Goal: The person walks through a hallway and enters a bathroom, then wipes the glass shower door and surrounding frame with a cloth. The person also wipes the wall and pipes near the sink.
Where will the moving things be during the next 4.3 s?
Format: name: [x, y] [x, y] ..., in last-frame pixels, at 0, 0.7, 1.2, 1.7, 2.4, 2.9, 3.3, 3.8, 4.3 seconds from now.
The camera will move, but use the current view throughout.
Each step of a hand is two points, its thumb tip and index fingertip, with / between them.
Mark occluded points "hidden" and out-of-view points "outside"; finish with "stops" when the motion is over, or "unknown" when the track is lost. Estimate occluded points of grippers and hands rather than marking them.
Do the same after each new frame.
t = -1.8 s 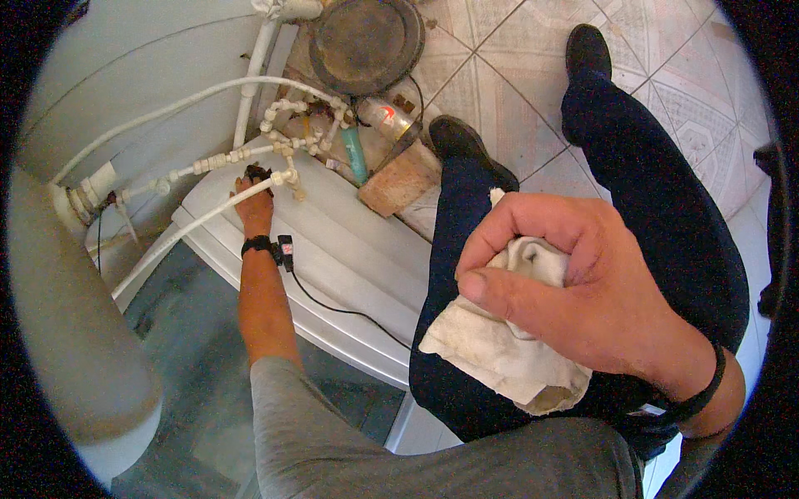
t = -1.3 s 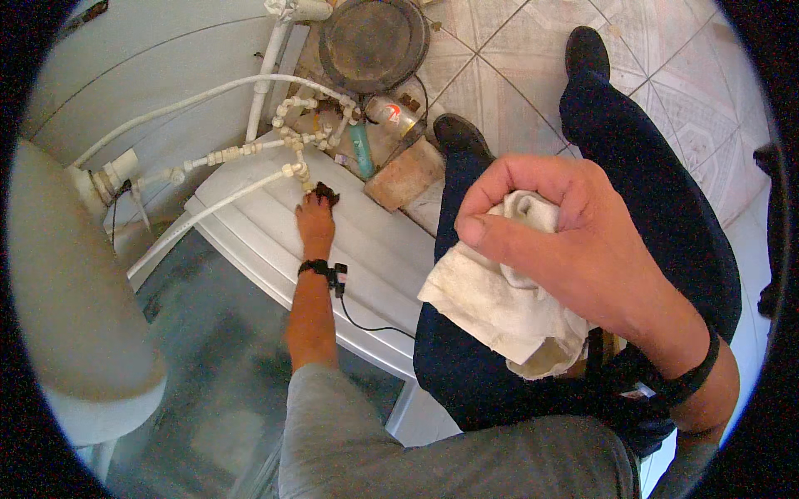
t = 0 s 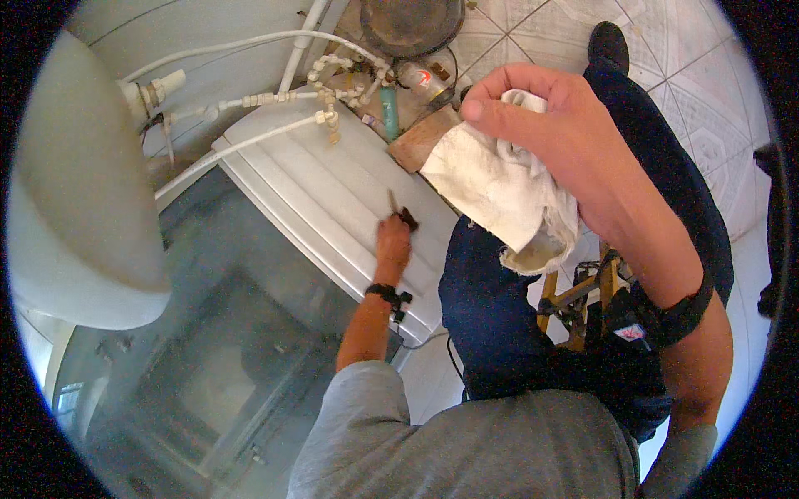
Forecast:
dark brown scrubbing cloth: [406, 220] [402, 195] [347, 142] [386, 162] [369, 162] [400, 177] [422, 189] [450, 217] [453, 218]
crumpled white rag: [506, 187] [524, 189] [579, 138] [567, 152] [555, 156] [572, 163] [562, 163] [546, 172] [536, 156]
left hand: [406, 230]/[407, 227] [402, 209]/[397, 201] [349, 156]/[343, 145] [388, 176]/[386, 170] [376, 177]/[372, 173] [452, 243]/[449, 235] [423, 201]/[420, 196] [454, 224]/[451, 218] [456, 232]/[452, 227]
right hand: [466, 117]/[476, 121] [484, 122]/[494, 129] [618, 110]/[614, 54] [614, 109]/[593, 58] [599, 56]/[560, 56] [608, 64]/[582, 63] [591, 85]/[580, 63] [585, 78]/[567, 81] [584, 79]/[553, 64]

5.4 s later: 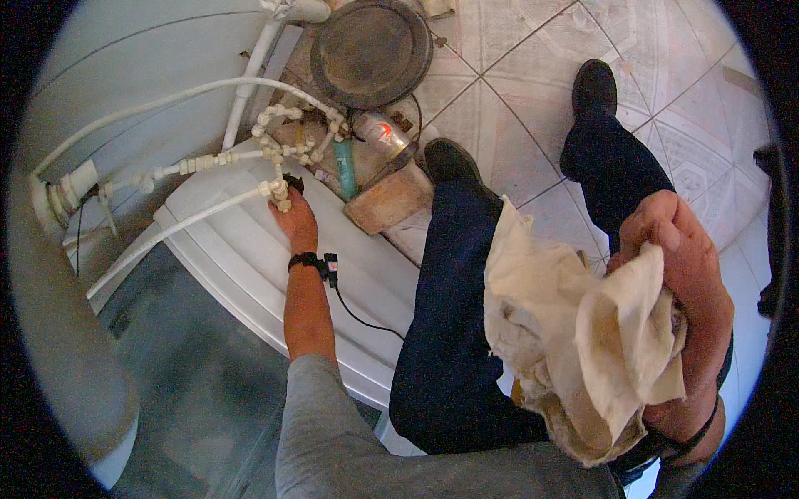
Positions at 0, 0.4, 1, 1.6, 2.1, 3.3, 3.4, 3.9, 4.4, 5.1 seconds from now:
dark brown scrubbing cloth: [293, 185] [334, 196] [304, 196] [280, 204] [250, 171] [357, 252] [374, 269] [260, 225] [391, 311] [348, 303]
crumpled white rag: [584, 339] [578, 343] [573, 351] [566, 355] [549, 353] [581, 379] [570, 383] [502, 384] [513, 340] [544, 243]
left hand: [298, 204]/[290, 188] [334, 211]/[332, 205] [306, 210]/[300, 201] [288, 220]/[283, 208] [249, 185]/[246, 173] [354, 265]/[354, 258] [367, 281]/[367, 273] [267, 242]/[263, 232] [394, 324]/[391, 315] [351, 313]/[350, 310]
right hand: [675, 201]/[641, 239] [667, 221]/[635, 245] [655, 226]/[631, 257] [652, 227]/[625, 255] [631, 239]/[614, 265] [649, 241]/[617, 265] [635, 247]/[605, 267] [542, 268]/[510, 272] [595, 235]/[533, 234] [594, 142]/[534, 141]

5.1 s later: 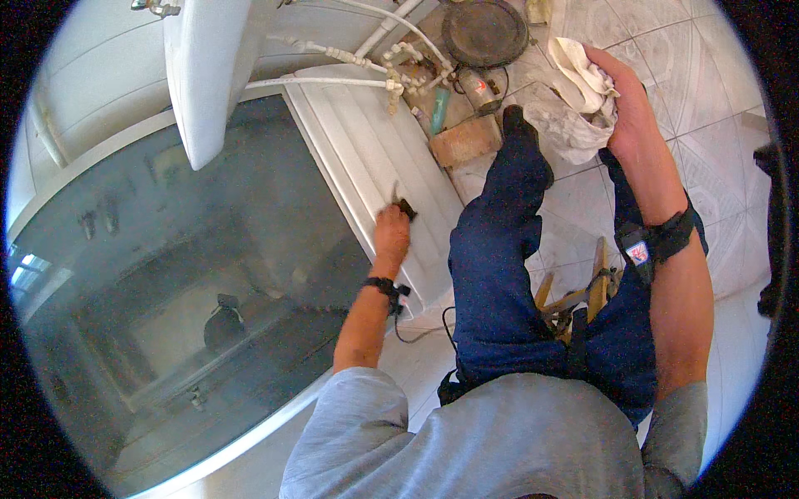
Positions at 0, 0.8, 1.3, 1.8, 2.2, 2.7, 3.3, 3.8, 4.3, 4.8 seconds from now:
dark brown scrubbing cloth: [404, 208] [385, 167] [414, 199] [386, 169] [349, 112] [386, 166] [373, 152] [328, 109] [408, 227] [369, 193]
crumpled white rag: [572, 102] [548, 106] [543, 106] [542, 111] [542, 113] [542, 113] [544, 118] [544, 118] [552, 113] [558, 112]
left hand: [403, 218]/[402, 216] [384, 179]/[383, 170] [412, 214]/[410, 204] [385, 187]/[384, 174] [345, 126]/[346, 117] [384, 179]/[383, 172] [368, 167]/[367, 157] [323, 125]/[324, 115] [408, 243]/[408, 231] [368, 212]/[366, 198]
right hand: [589, 50]/[567, 50] [556, 47]/[544, 51] [546, 45]/[540, 53] [542, 49]/[532, 60] [540, 57]/[533, 65] [540, 52]/[534, 62] [542, 59]/[537, 67] [540, 58]/[534, 69] [565, 53]/[547, 55] [578, 60]/[553, 56]

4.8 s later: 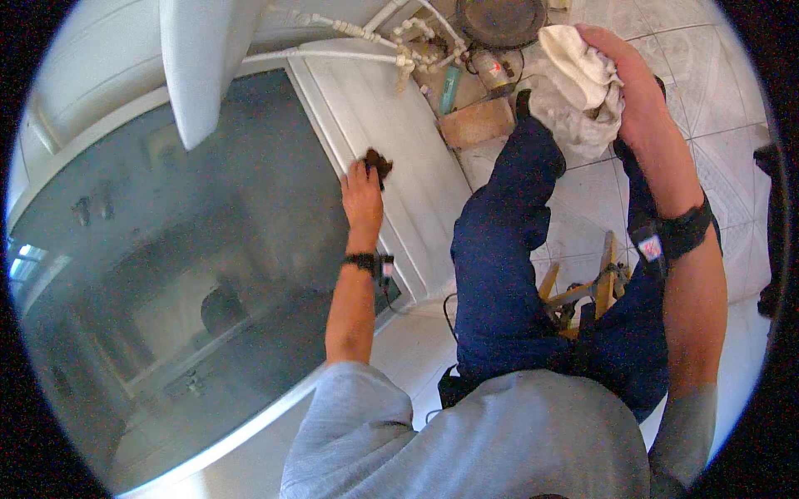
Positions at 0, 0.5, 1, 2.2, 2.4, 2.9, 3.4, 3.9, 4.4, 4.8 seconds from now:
dark brown scrubbing cloth: [376, 166] [418, 234] [428, 227] [399, 215] [386, 183] [375, 160] [386, 185] [405, 222] [444, 274] [415, 251]
crumpled white rag: [577, 90] [617, 116] [632, 249] [646, 204] [646, 206] [646, 208] [648, 207] [648, 206] [649, 202] [654, 190]
left hand: [374, 186]/[372, 171] [417, 248]/[417, 237] [426, 241]/[426, 234] [401, 227]/[397, 222] [386, 192]/[380, 188] [377, 169]/[370, 166] [387, 190]/[380, 193] [408, 228]/[399, 229] [437, 278]/[429, 276] [424, 269]/[419, 259]
right hand: [600, 40]/[574, 34] [638, 70]/[617, 58] [681, 193]/[672, 195] [681, 149]/[667, 145] [681, 149]/[669, 148] [684, 148]/[670, 147] [682, 147]/[668, 142] [682, 147]/[668, 141] [685, 146]/[665, 134] [684, 143]/[666, 125]

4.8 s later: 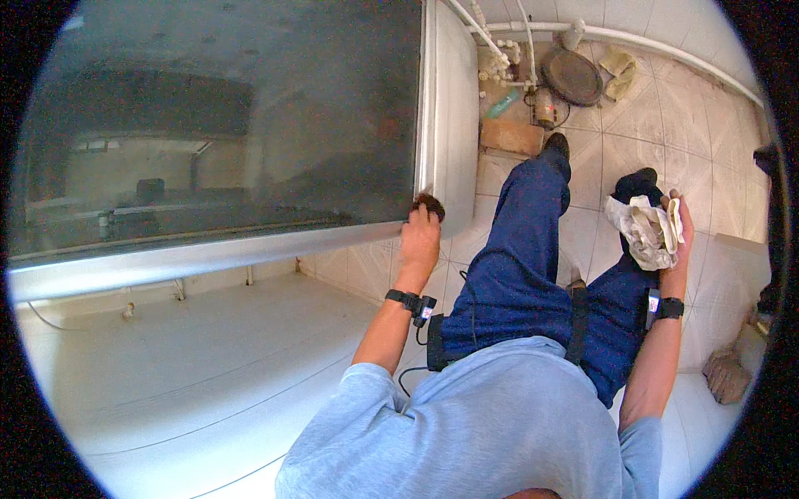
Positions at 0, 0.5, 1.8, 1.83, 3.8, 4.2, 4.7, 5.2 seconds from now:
dark brown scrubbing cloth: [429, 207] [388, 255] [172, 257] [164, 258] [390, 223] [393, 222] [376, 214] [373, 204]
crumpled white rag: [645, 231] [646, 228] [660, 232] [659, 232] [627, 353] [649, 367] [653, 296] [655, 240]
left hand: [429, 228]/[429, 216] [382, 259]/[375, 253] [164, 248]/[168, 240] [157, 249]/[161, 242] [387, 215]/[394, 211] [391, 213]/[395, 209] [362, 205]/[365, 205] [364, 192]/[359, 194]
right hand: [678, 203]/[668, 190] [682, 199]/[668, 188] [690, 204]/[681, 191] [690, 205]/[682, 191] [626, 345]/[629, 342] [646, 356]/[649, 352] [648, 280]/[649, 277] [645, 224]/[644, 219]

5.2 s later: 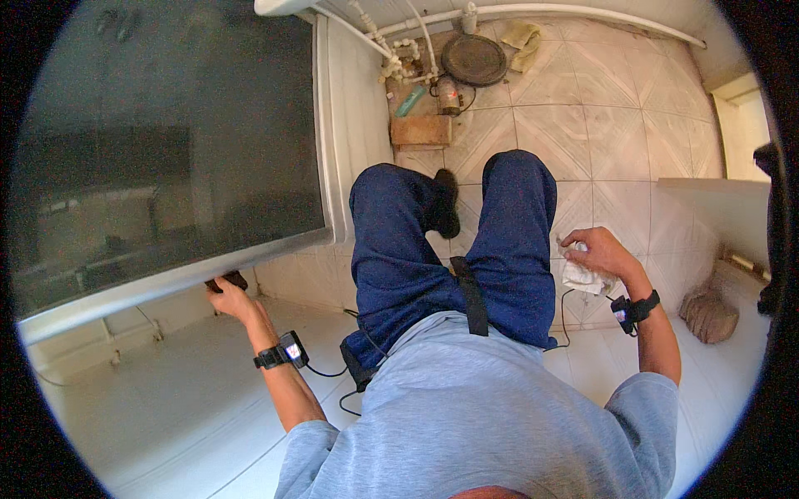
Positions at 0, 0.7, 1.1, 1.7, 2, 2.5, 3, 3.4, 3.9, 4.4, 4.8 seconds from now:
dark brown scrubbing cloth: [228, 282] [227, 269] [230, 270] [237, 260] [270, 248] [277, 241] [238, 248] [211, 251] [216, 258] [209, 258] [245, 239]
crumpled white rag: [586, 273] [579, 230] [577, 235] [575, 234] [565, 224] [340, 216] [202, 257] [195, 259] [206, 263] [208, 257] [209, 253]
left hand: [214, 274]/[214, 273] [213, 261]/[212, 261] [213, 260]/[212, 260] [226, 256]/[223, 254] [266, 248]/[264, 245] [275, 242]/[273, 244] [244, 251]/[238, 253] [222, 256]/[211, 257] [224, 260]/[213, 259] [220, 259]/[205, 257] [256, 240]/[247, 243]
right hand: [569, 255]/[568, 244] [553, 222]/[557, 214] [556, 224]/[560, 213] [554, 218]/[559, 209] [542, 201]/[545, 192] [314, 192]/[309, 180] [192, 245]/[167, 225] [184, 251]/[156, 224] [191, 255]/[179, 235] [191, 248]/[180, 224] [193, 246]/[179, 222]

